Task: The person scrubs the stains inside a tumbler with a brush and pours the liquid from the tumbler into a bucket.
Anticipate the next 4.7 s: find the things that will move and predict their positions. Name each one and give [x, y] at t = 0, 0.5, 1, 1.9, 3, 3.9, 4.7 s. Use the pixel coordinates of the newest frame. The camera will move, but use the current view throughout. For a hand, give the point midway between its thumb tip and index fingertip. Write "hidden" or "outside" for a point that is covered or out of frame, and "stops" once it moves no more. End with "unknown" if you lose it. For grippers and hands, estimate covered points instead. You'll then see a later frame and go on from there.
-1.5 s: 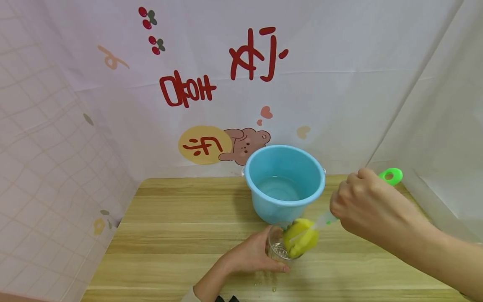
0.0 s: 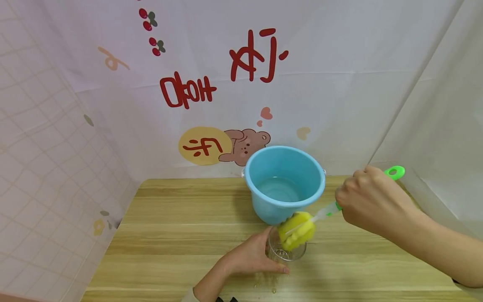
yellow sponge brush with green handle: [329, 211] [340, 216] [344, 217] [357, 220] [370, 228] [376, 237] [384, 235]
right hand: [368, 201] [381, 209] [386, 211] [399, 217] [410, 229] [414, 245] [421, 250]

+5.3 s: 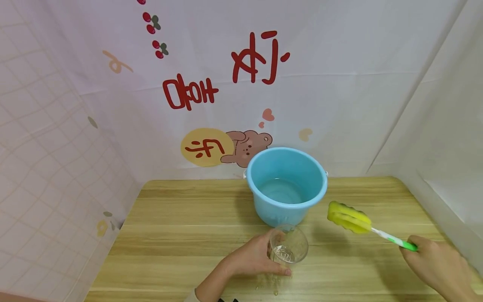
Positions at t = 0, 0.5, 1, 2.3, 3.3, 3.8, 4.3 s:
yellow sponge brush with green handle: [386, 236] [382, 236] [378, 236] [372, 240] [372, 243] [368, 240] [368, 240]
right hand: [415, 253] [405, 254] [402, 255] [395, 261] [388, 251] [385, 234] [374, 220]

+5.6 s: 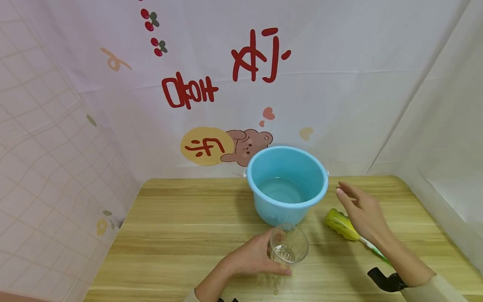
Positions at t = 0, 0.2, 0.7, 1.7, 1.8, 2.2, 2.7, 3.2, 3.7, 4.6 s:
clear glass tumbler: [288, 247] [287, 247] [288, 247] [288, 247] [288, 247] [286, 247] [280, 245] [270, 237] [259, 232] [235, 221]
left hand: [289, 254] [289, 255] [289, 254] [291, 252] [291, 253] [289, 254] [285, 250] [275, 243] [266, 240] [241, 225]
right hand: [341, 188] [335, 187] [327, 182] [323, 181] stops

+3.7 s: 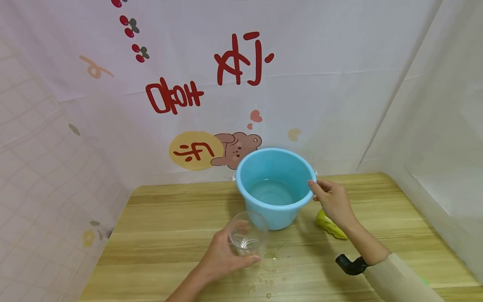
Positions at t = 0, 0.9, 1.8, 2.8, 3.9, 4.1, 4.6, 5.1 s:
clear glass tumbler: [247, 236] [223, 225] [216, 204] [221, 188] [225, 181] [226, 179] [231, 174] [235, 172]
left hand: [255, 243] [229, 229] [222, 207] [223, 186] [229, 185] [230, 180] [234, 174] [236, 174]

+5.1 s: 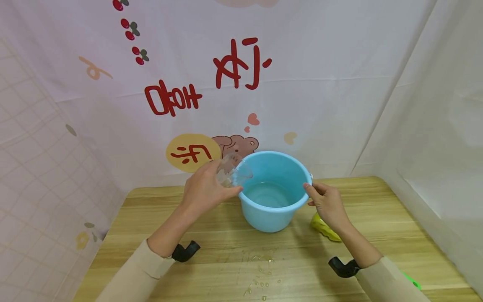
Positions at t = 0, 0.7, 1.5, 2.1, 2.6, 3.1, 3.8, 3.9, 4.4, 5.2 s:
clear glass tumbler: [232, 174] [237, 173] [240, 174] [241, 175] stops

